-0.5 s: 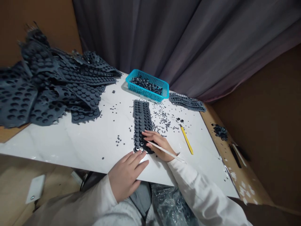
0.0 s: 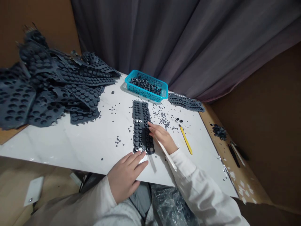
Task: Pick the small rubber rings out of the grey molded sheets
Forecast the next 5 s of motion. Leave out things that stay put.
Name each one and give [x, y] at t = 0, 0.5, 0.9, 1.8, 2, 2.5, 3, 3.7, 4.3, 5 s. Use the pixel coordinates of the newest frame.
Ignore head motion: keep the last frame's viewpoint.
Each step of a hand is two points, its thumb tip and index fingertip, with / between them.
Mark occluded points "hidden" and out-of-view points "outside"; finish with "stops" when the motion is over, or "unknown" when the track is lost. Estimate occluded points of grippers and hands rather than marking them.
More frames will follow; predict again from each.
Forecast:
thin white stick tool: [166, 152] [163, 144] [161, 145] [162, 145] [161, 146] [161, 152] [163, 150] [161, 149] [162, 142] [160, 146]
right hand: [150, 135]/[146, 131] [147, 138]/[145, 136] [146, 139]/[143, 136] [147, 132]/[145, 129] [145, 140]/[142, 136] [144, 142]/[141, 138] [147, 134]/[144, 132] [144, 141]/[142, 138] [147, 136]/[143, 132] [146, 130]/[143, 128]

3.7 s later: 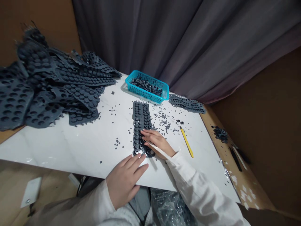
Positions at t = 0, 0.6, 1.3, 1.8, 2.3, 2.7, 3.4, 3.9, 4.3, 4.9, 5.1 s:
thin white stick tool: [161, 152] [163, 145] [161, 149] [160, 138] [160, 141] [160, 139] [163, 132] [158, 135] [158, 135] [158, 142] [159, 134]
right hand: [144, 143]/[142, 140] [147, 138]/[144, 134] [146, 132]/[143, 129] [145, 133]/[142, 129] [144, 133]/[141, 130] [144, 134]/[141, 130] [149, 125]/[145, 122] [144, 129]/[143, 126] [145, 130]/[143, 128] [143, 129]/[141, 128] [146, 123]/[145, 122]

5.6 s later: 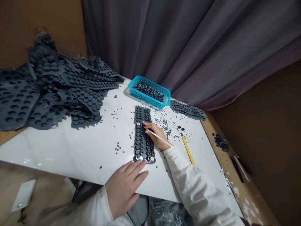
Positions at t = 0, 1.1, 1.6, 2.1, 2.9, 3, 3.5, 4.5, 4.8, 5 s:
thin white stick tool: [159, 137] [162, 129] [157, 125] [157, 130] [175, 125] [175, 125] [156, 125] [155, 137] [159, 131] [156, 131]
narrow grey molded rubber sheet: [143, 133] [144, 133] [144, 134] [143, 134] [143, 133] [144, 133] [142, 144] stops
left hand: [139, 188]/[149, 173] [139, 188]/[149, 173] [140, 189]/[149, 173] [139, 189]/[149, 173] [137, 161]/[142, 161] [138, 157]/[140, 162] [139, 178]/[142, 181] [140, 187]/[147, 183] stops
right hand: [146, 131]/[144, 129] [149, 120]/[147, 118] [145, 122]/[143, 120] [144, 123]/[141, 122] [162, 117]/[160, 115] [162, 118]/[160, 116] [146, 124]/[143, 123] [143, 126]/[140, 125] [146, 122]/[144, 120] [144, 125]/[142, 123]

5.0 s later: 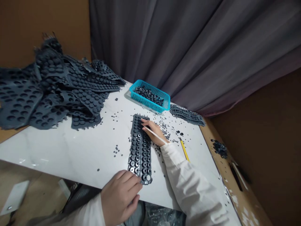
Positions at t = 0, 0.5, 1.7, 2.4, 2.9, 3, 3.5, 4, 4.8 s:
thin white stick tool: [156, 135] [155, 135] [155, 128] [164, 123] [154, 123] [155, 125] [151, 136] [155, 128] [154, 131]
right hand: [143, 128]/[142, 126] [142, 129]/[140, 127] [143, 124]/[141, 124] [150, 118]/[148, 117] [144, 121]/[143, 120] [144, 122]/[142, 121] [141, 126]/[140, 124] [146, 119]/[144, 117] [143, 121]/[140, 120]

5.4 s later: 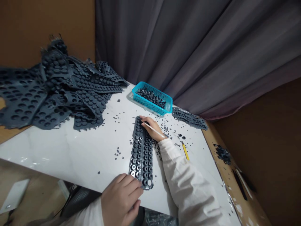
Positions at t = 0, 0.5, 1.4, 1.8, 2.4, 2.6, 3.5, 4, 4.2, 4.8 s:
thin white stick tool: [154, 130] [153, 132] [155, 130] [155, 132] [155, 132] [155, 133] [155, 140] [153, 145] stops
right hand: [142, 124]/[140, 122] [141, 124]/[138, 123] [143, 125]/[140, 124] [141, 126]/[139, 125] [143, 128]/[141, 126] [142, 129]/[140, 127] [142, 134]/[139, 132] [140, 134]/[138, 132] [141, 130]/[139, 129] [142, 137]/[142, 136]

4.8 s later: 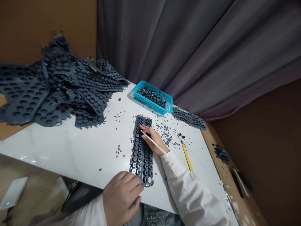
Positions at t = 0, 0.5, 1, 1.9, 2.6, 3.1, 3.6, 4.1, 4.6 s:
thin white stick tool: [154, 143] [154, 146] [155, 146] [161, 142] [157, 159] [158, 154] [157, 167] [157, 161] [158, 169]
right hand: [143, 136]/[142, 134] [143, 132]/[142, 131] [142, 140]/[141, 139] [149, 133]/[148, 132] [141, 144]/[140, 144] [146, 145]/[145, 143] [143, 146]/[140, 145] [142, 153]/[141, 151] [146, 146]/[142, 144]

